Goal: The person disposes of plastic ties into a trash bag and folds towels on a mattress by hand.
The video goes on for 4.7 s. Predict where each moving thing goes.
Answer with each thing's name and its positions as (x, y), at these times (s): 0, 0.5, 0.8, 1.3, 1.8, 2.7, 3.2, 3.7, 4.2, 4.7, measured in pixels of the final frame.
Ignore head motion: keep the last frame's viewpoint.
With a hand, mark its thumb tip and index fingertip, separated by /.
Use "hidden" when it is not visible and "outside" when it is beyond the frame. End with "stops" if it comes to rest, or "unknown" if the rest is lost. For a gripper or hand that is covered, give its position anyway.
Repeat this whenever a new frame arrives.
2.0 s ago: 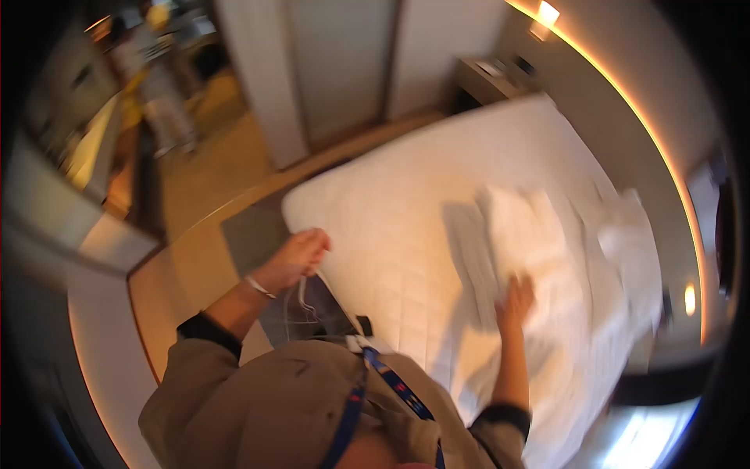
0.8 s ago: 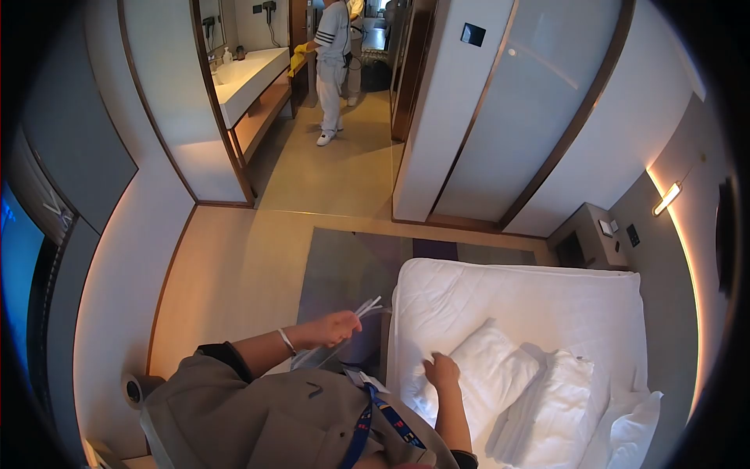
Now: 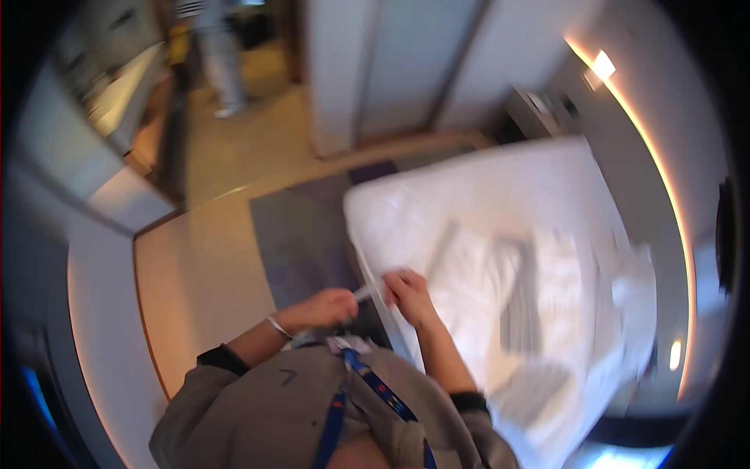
bunch of white plastic ties: (364, 292) (381, 311) (412, 308) (409, 273) (339, 231) (399, 221) (354, 219) (335, 215) (339, 226) (317, 231)
folded white towel: (471, 287) (465, 293) (478, 292) (483, 271) (417, 266) (445, 270) stops
left hand: (353, 301)/(352, 312) (416, 289)/(409, 296) (449, 285)/(440, 286) (449, 247)/(440, 238) (360, 236)/(357, 231) (402, 180)/(401, 195) (297, 214)/(295, 228) (348, 215)/(361, 215) (341, 224)/(340, 246) (319, 228)/(316, 252)
right hand: (387, 275)/(385, 284) (488, 339)/(493, 342) (488, 327)/(490, 331) (426, 271)/(441, 257) (468, 310)/(483, 315) (397, 265)/(388, 254) (403, 236)/(408, 255) (348, 176)/(344, 195) (374, 164)/(376, 189) (345, 173)/(317, 169)

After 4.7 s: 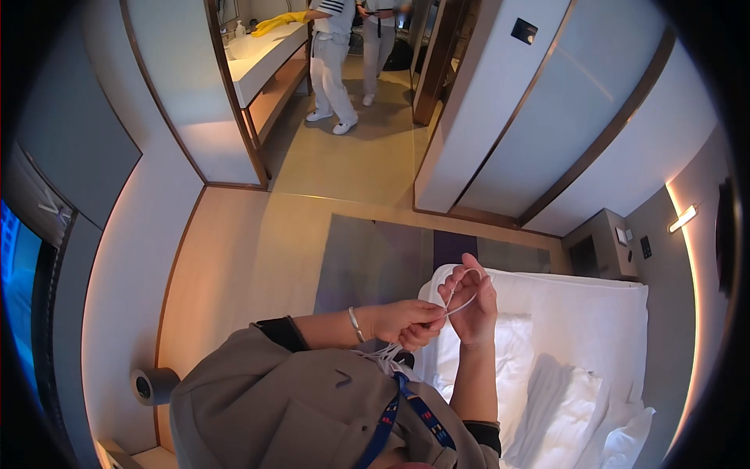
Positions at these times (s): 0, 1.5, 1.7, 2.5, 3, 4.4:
bunch of white plastic ties: (443, 312) (434, 283) (443, 305) (398, 226) hidden hidden
left hand: (441, 307)/(429, 327) (445, 288)/(448, 293) (434, 320)/(443, 313) (335, 42)/outside (418, 229)/(429, 217) (429, 312)/(422, 306)
right hand: (494, 277)/(471, 260) (448, 302)/(438, 310) (466, 283)/(464, 290) (424, 176)/(431, 189) (443, 285)/(445, 278) (436, 328)/(432, 331)

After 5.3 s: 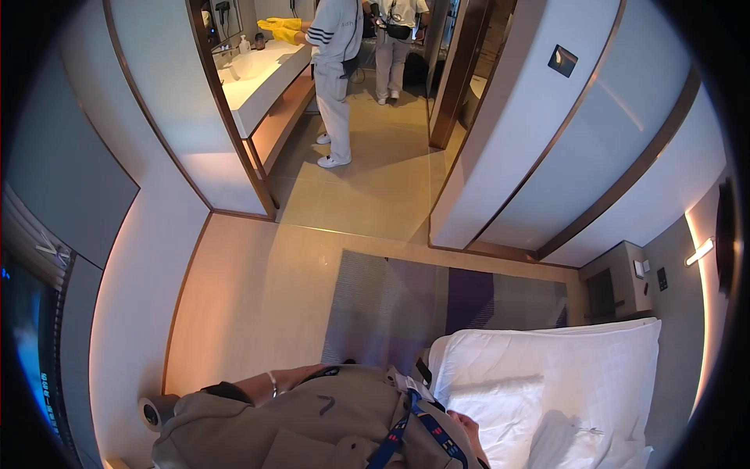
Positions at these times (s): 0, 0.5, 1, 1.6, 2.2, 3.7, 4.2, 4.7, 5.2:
bunch of white plastic ties: hidden hidden hidden hidden hidden hidden hidden (512, 245) (408, 115)
left hand: (332, 377)/(342, 377) (349, 353)/(344, 359) (406, 370)/(398, 378) (347, 359)/(343, 373) (344, 360)/(338, 367) (404, 387)/(401, 386) (431, 314)/(435, 311) (446, 244)/(451, 246) (410, 127)/(406, 109)
right hand: (450, 416)/(448, 413) (426, 417)/(421, 403) (439, 396)/(447, 393) (434, 413)/(430, 414) (465, 385)/(460, 392) (415, 395)/(421, 393) (451, 309)/(454, 305) (464, 252)/(460, 245) (408, 99)/(404, 100)

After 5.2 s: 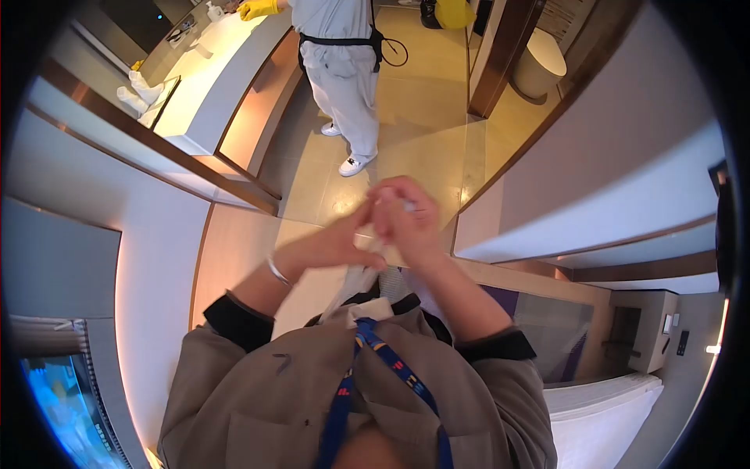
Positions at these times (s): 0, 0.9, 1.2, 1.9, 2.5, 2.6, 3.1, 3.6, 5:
bunch of white plastic ties: (381, 234) (307, 166) (317, 152) (289, 158) (309, 156) (303, 157) (283, 176) (302, 130) (378, 398)
black handheld device: hidden hidden hidden hidden hidden hidden (356, 84) (360, 101) (350, 396)
left hand: (384, 263)/(388, 196) (317, 159)/(315, 165) (330, 146)/(326, 152) (303, 152)/(302, 159) (319, 146)/(319, 151) (313, 148)/(314, 154) (291, 164)/(293, 170) (316, 126)/(326, 129) (376, 390)/(377, 391)
right hand: (383, 193)/(375, 194) (418, 60)/(418, 66) (412, 67)/(413, 71) (353, 92)/(357, 95) (360, 98)/(364, 98) (360, 97)/(363, 97) (360, 88)/(361, 87) (387, 86)/(386, 94) (332, 414)/(337, 413)

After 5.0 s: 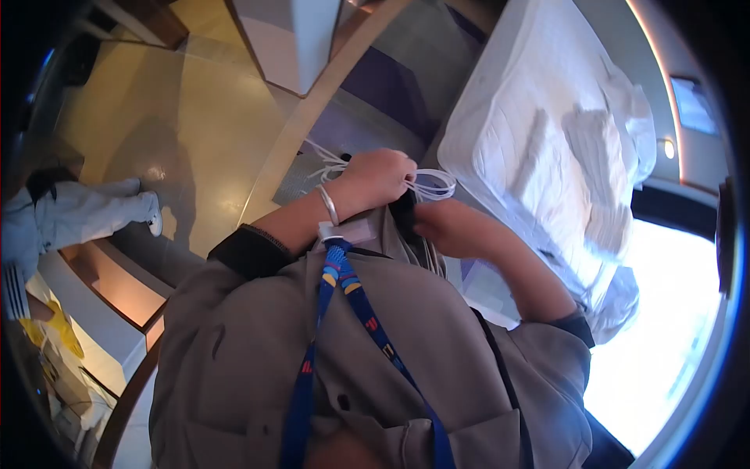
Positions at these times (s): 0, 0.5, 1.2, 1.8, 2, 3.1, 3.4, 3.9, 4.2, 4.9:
bunch of white plastic ties: (416, 183) (472, 248) (463, 272) (486, 246) (501, 212) (552, 259) (550, 217) (568, 218) (569, 230) (436, 312)
left hand: (404, 182)/(407, 182) (461, 249)/(463, 245) (461, 279)/(458, 274) (494, 256)/(491, 262) (519, 219)/(503, 231) (556, 261)/(541, 250) (561, 208)/(549, 216) (568, 223)/(558, 227) (581, 239)/(567, 248) (459, 327)/(450, 306)
right hand: (423, 238)/(422, 233) (437, 285)/(441, 277) (476, 300)/(476, 292) (471, 323)/(472, 321) (486, 320)/(486, 319) (567, 247)/(567, 247) (561, 244)/(556, 243) (598, 224)/(600, 215) (575, 220)/(568, 217) (460, 257)/(454, 255)

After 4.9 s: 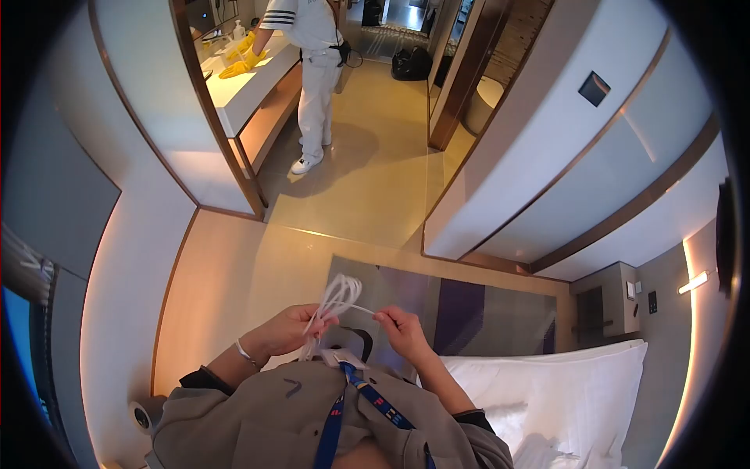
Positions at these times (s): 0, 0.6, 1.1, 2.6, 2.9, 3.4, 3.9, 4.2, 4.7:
bunch of white plastic ties: (328, 310) (377, 132) (386, 67) (401, 25) (403, 25) (406, 38) (414, 65) hidden hidden
left hand: (324, 327)/(339, 319) (380, 136)/(382, 139) (382, 68)/(384, 68) (403, 25)/(403, 27) (404, 24)/(406, 25) (404, 38)/(404, 39) (413, 64)/(413, 66) (422, 72)/(422, 74) (420, 68)/(420, 71)
right hand: (382, 317)/(381, 316) (413, 153)/(413, 156) (397, 74)/(396, 75) (404, 26)/(406, 26) (406, 27)/(407, 27) (406, 38)/(407, 38) (421, 49)/(421, 49) stops

